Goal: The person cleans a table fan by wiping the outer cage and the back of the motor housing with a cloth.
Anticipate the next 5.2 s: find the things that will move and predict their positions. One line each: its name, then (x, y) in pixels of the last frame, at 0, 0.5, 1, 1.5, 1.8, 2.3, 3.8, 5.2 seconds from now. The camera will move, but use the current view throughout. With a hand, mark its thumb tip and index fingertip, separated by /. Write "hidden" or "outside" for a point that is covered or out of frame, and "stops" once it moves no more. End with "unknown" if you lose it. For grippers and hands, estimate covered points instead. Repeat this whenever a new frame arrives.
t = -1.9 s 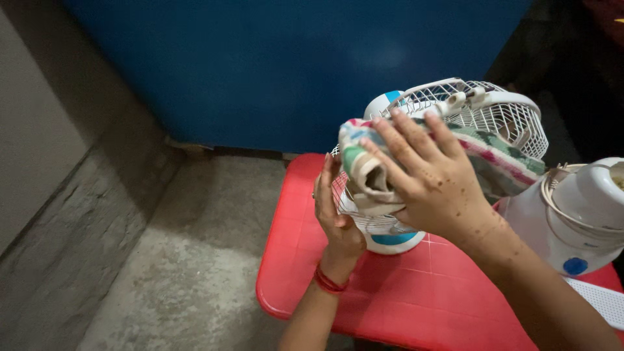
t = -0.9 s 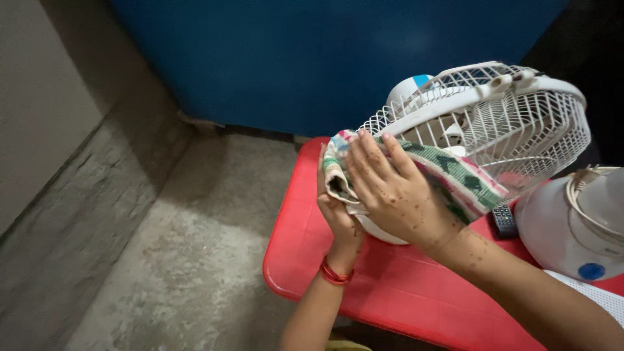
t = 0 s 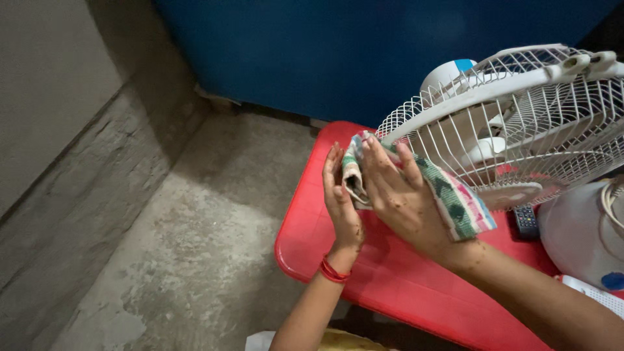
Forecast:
striped multicolored cloth: (419, 185) (414, 219) (420, 233) (432, 243) (441, 241) (443, 265) (503, 204) (485, 207)
left hand: (335, 192)/(335, 147) (349, 198)/(358, 163) (358, 203)/(364, 174) (359, 207)/(363, 192) (365, 216)/(381, 212) (434, 256)/(431, 246) (431, 204)/(392, 174) (426, 209)/(394, 176)
right hand: (385, 179)/(366, 151) (365, 203)/(361, 183) (403, 224)/(393, 207) (410, 233)/(404, 216) (419, 247)/(414, 240) (470, 244)/(459, 239) (496, 205)/(505, 185) (463, 206)/(471, 191)

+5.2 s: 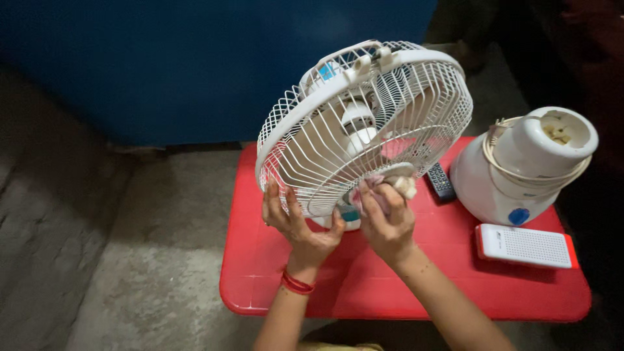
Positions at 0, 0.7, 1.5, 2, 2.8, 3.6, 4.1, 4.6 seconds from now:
striped multicolored cloth: (382, 192) (396, 186) (392, 190) (383, 200) (392, 193) (376, 209) (392, 197) (392, 208)
left hand: (336, 207)/(289, 188) (342, 203)/(281, 189) (337, 206)/(287, 194) (335, 206)/(291, 196) (338, 208)/(296, 197) stops
right hand: (367, 195)/(366, 181) (384, 185)/(382, 173) (385, 192)/(385, 178) (368, 205)/(379, 195) (376, 190)/(383, 186) (363, 217)/(354, 210) (381, 194)/(385, 189) (387, 207)/(398, 201)

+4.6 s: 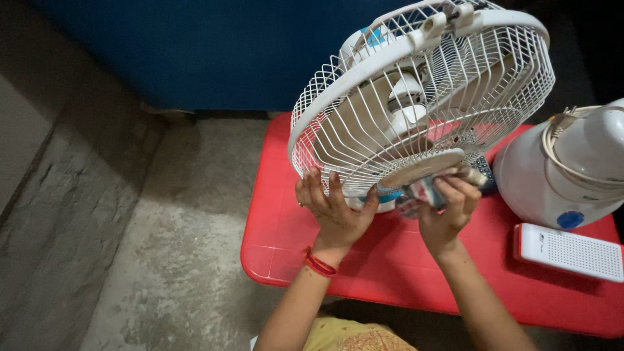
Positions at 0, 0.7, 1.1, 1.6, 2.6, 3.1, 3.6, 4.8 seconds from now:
striped multicolored cloth: (431, 190) (406, 222) (416, 214) (396, 216) (394, 217) (407, 189) (388, 216) hidden
left hand: (374, 189)/(333, 174) (367, 193)/(329, 179) (355, 203)/(319, 184) unknown
right hand: (424, 189)/(439, 183) (419, 210)/(423, 195) (439, 187)/(444, 177) (394, 187)/(396, 172) (384, 194)/(384, 183) (399, 158)/(401, 151) (383, 194)/(382, 183) unknown

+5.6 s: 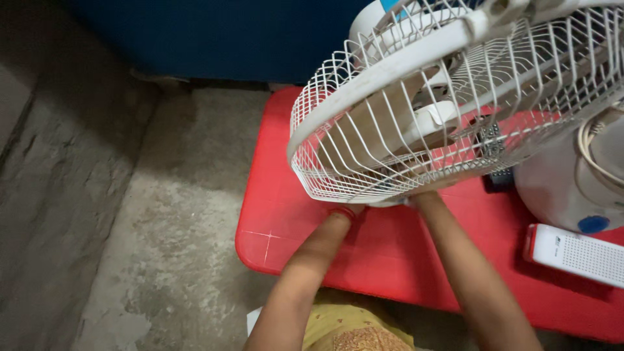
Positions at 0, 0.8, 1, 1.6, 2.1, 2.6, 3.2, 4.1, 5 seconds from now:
striped multicolored cloth: hidden hidden hidden (403, 209) (409, 180) (397, 203) (395, 216) (388, 217) (398, 206)

